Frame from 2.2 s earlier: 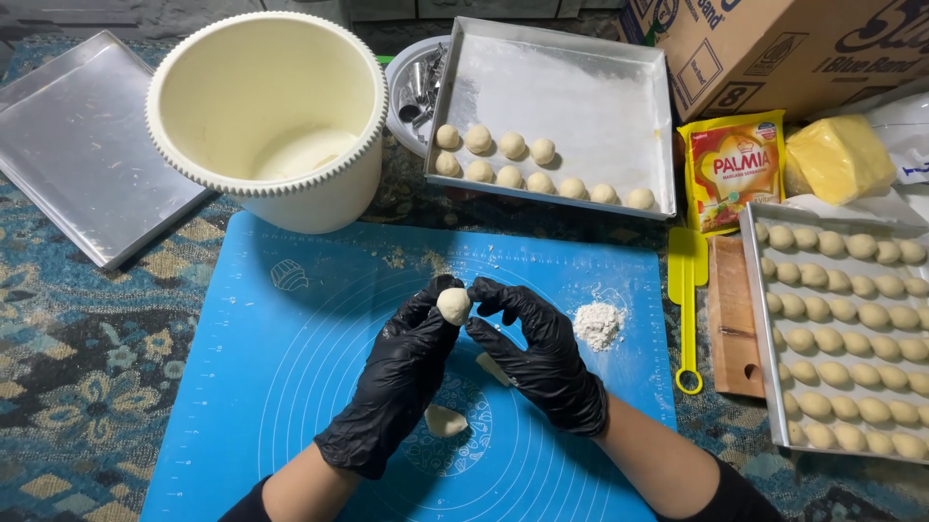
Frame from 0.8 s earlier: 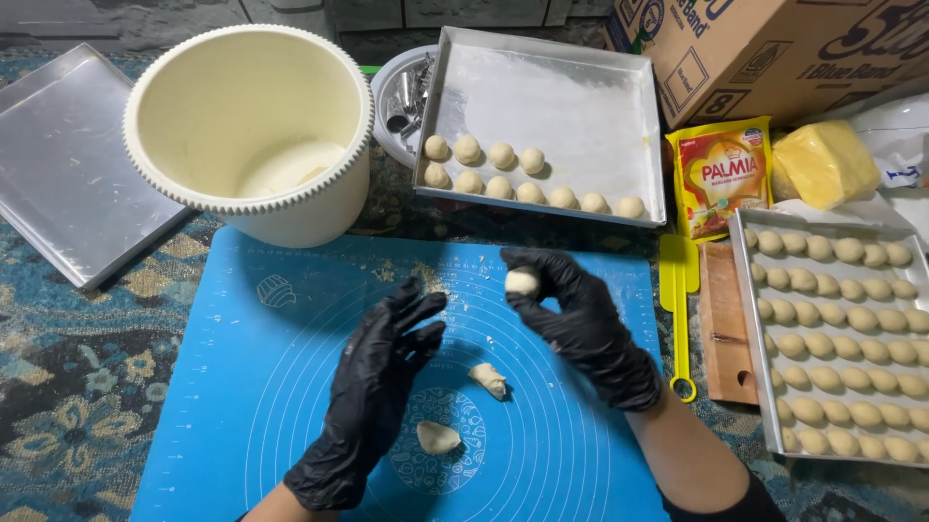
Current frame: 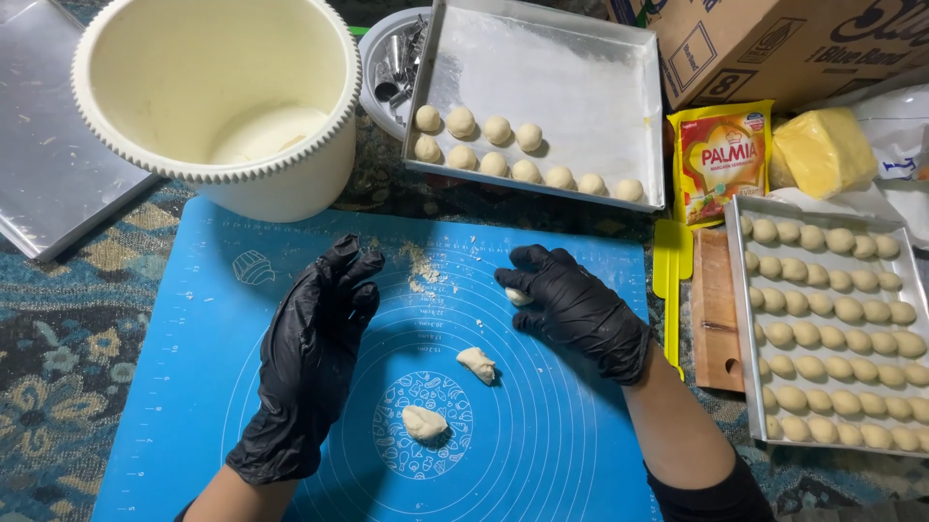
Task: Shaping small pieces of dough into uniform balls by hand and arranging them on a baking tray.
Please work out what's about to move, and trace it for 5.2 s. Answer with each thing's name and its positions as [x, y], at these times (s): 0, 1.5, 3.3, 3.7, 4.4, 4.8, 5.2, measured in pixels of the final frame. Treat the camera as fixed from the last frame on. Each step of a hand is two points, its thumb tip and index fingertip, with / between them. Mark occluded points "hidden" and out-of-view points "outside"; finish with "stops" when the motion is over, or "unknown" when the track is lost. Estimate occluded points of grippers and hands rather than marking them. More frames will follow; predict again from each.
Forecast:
round dough ball: [518, 293] [516, 296] [538, 271] [588, 127] [564, 144] stops
left hand: [337, 280]/[364, 255] [346, 266]/[378, 246] [294, 294]/[327, 269] unknown
right hand: [510, 314]/[501, 277] [525, 298]/[508, 294] [519, 276]/[511, 264] [577, 136]/[574, 93] [596, 120]/[589, 76] [634, 187]/[674, 236] [459, 422]/[457, 377]

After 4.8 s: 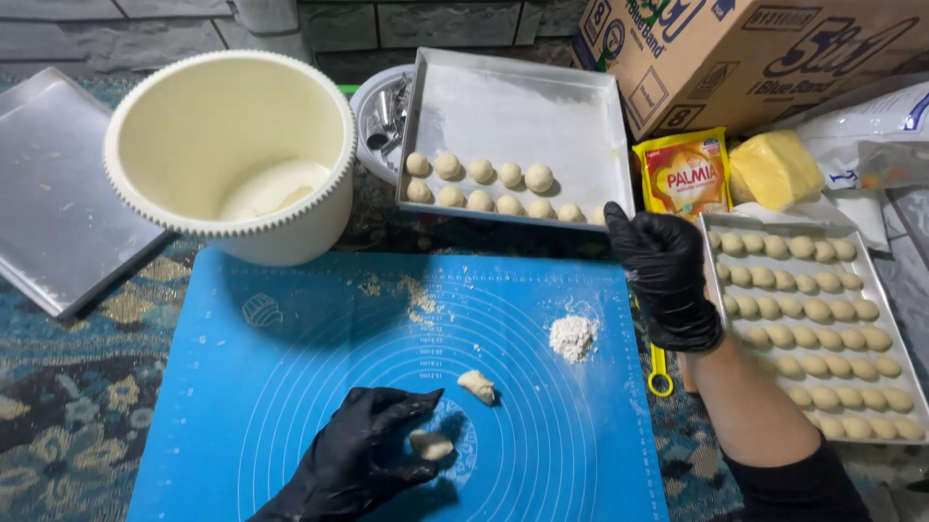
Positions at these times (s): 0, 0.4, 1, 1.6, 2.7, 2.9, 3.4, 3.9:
larger dough piece: [430, 445] [434, 447] [438, 425] [479, 428] [486, 253] [463, 264] [475, 288] [481, 287]
left hand: [434, 469]/[430, 395] [438, 462]/[446, 429] [432, 426]/[434, 387] [449, 435]/[438, 396] [470, 267]/[468, 253] [469, 278]/[478, 267] [456, 262]/[467, 282] [459, 277]/[485, 291]
right hand: [604, 219]/[642, 260] [463, 443]/[459, 400] [453, 427]/[450, 395] [472, 437]/[467, 420] [484, 273]/[509, 215] [464, 273]/[474, 240] [474, 297]/[474, 259] [483, 276]/[518, 219]

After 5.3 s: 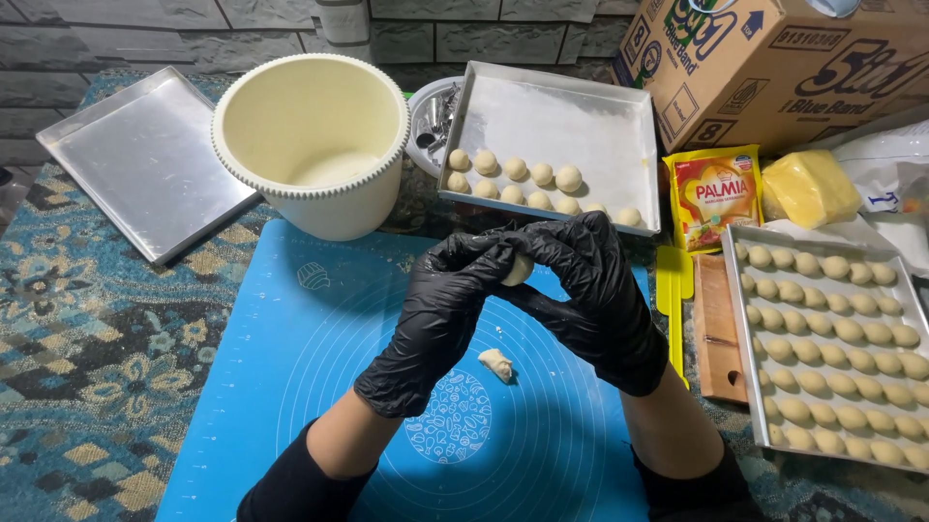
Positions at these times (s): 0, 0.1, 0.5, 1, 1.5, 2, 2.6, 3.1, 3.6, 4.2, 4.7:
larger dough piece: [517, 270] [512, 266] [506, 257] [512, 257] [519, 239] [516, 265] [535, 280] [555, 297] [524, 381] [527, 379] [536, 375]
left hand: [512, 255]/[510, 234] [501, 250]/[514, 250] [499, 241]/[487, 207] [494, 263]/[512, 241] [499, 248]/[500, 230] [483, 254]/[497, 245] [520, 270]/[517, 289] [441, 270]/[431, 234] [347, 294]/[357, 269] [341, 302]/[355, 282] [333, 293]/[333, 340]
right hand: [501, 262]/[506, 227] [497, 265]/[503, 231] [491, 252]/[505, 229] [492, 264]/[491, 221] [501, 256]/[503, 210] [496, 293]/[509, 228] [513, 284]/[525, 234] [528, 321]/[531, 269] [514, 397]/[507, 363] [524, 386]/[515, 371] [526, 384]/[512, 365]

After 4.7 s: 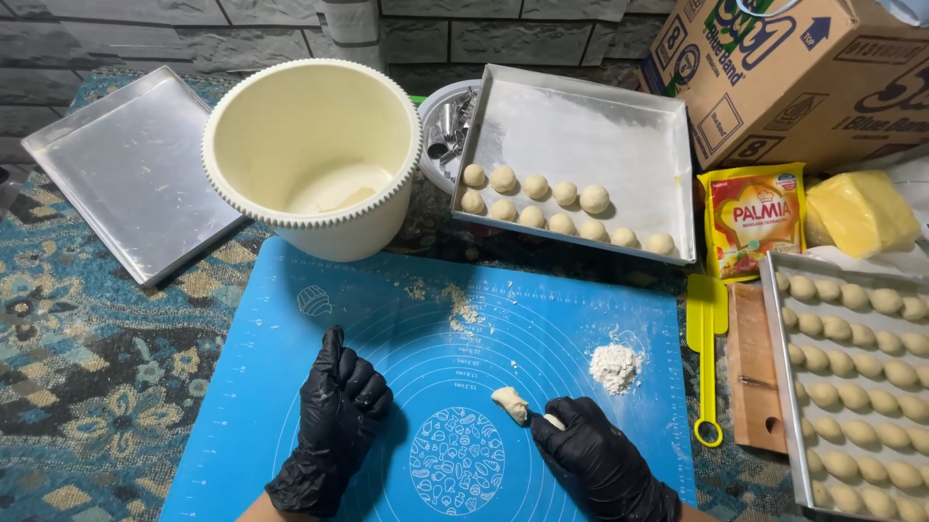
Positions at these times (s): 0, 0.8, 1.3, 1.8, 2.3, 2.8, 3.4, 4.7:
larger dough piece: [553, 422] [553, 431] [553, 436] [554, 429] [555, 423] [554, 423] [557, 422] [643, 371]
left hand: [335, 331]/[334, 385] [348, 333]/[333, 374] stops
right hand: [542, 432]/[527, 410] [535, 436]/[525, 425] [541, 466]/[534, 415] [542, 449]/[533, 424] [559, 428]/[555, 393] [542, 448]/[534, 406] [545, 444]/[539, 410] [646, 382]/[626, 347]

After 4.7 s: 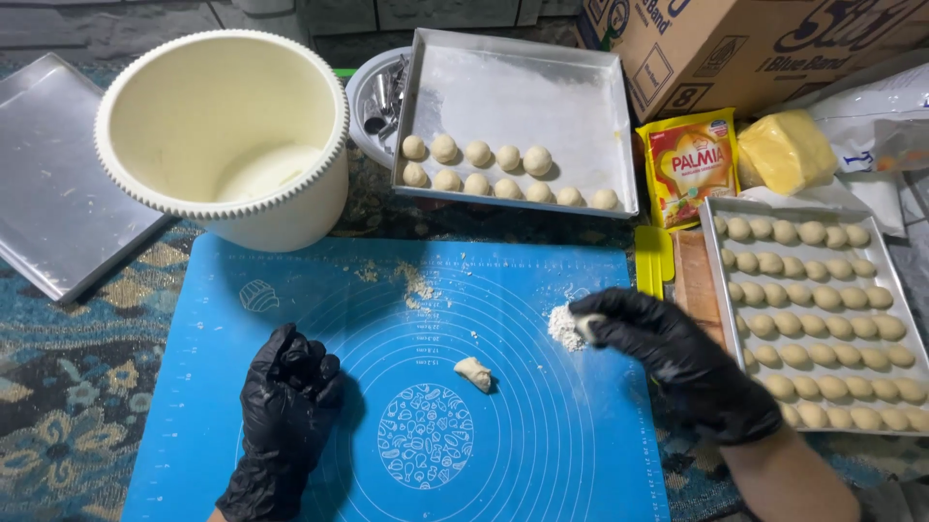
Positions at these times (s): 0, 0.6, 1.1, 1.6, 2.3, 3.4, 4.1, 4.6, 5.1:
larger dough piece: [589, 326] [570, 161] stops
smaller dough piece: [473, 374] [473, 374] [473, 374] [473, 374] [469, 371] [481, 372] [469, 378] [474, 372] [440, 370]
left hand: [284, 332]/[288, 365] [279, 329]/[274, 367] [284, 332]/[280, 363] [313, 336]/[309, 399] [427, 388]/[424, 363] [460, 411]/[461, 349] [442, 396]/[447, 347] [434, 392]/[439, 359] [444, 380]/[442, 344]
right hand: [593, 336]/[572, 305] [566, 171]/[559, 145] [596, 158]/[591, 135] [500, 339]/[535, 363] [468, 388]/[465, 354] [506, 386]/[502, 344] [457, 385]/[460, 364] [465, 372]/[459, 367] [456, 385]/[435, 348]

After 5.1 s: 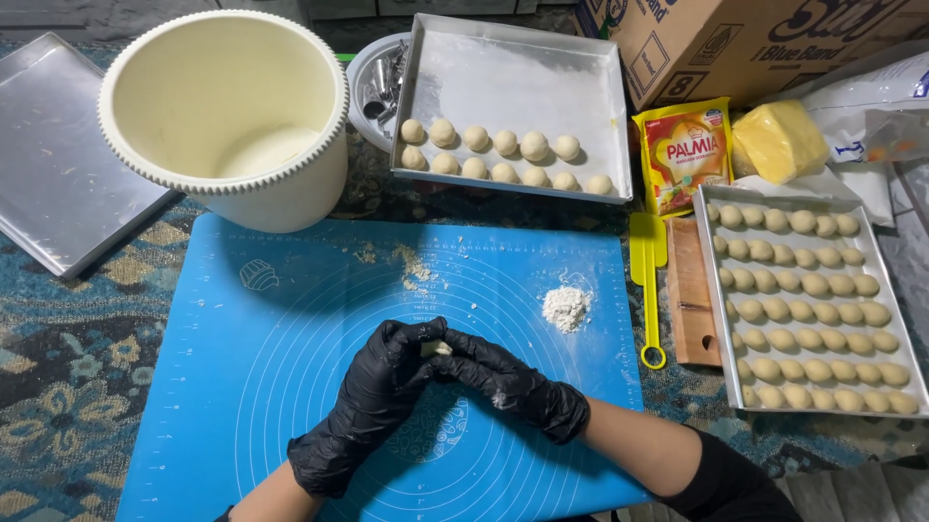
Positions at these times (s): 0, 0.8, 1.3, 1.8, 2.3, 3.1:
smaller dough piece: [436, 348] [438, 350] [439, 350] [449, 345] [461, 349] [442, 338]
large cream plastic mixing bowl: [228, 119] [230, 119] [273, 166] [236, 117] stops
left hand: [439, 358]/[437, 322] [196, 166]/[135, 176] [301, 265]/[236, 258] [260, 203]/[212, 175] [263, 254]/[253, 231] [440, 337]/[444, 334]
right hand: [450, 361]/[430, 327] [434, 357]/[428, 329] [442, 362]/[430, 337] [461, 347]/[441, 330] [458, 351]/[448, 337] [496, 317]/[480, 313]

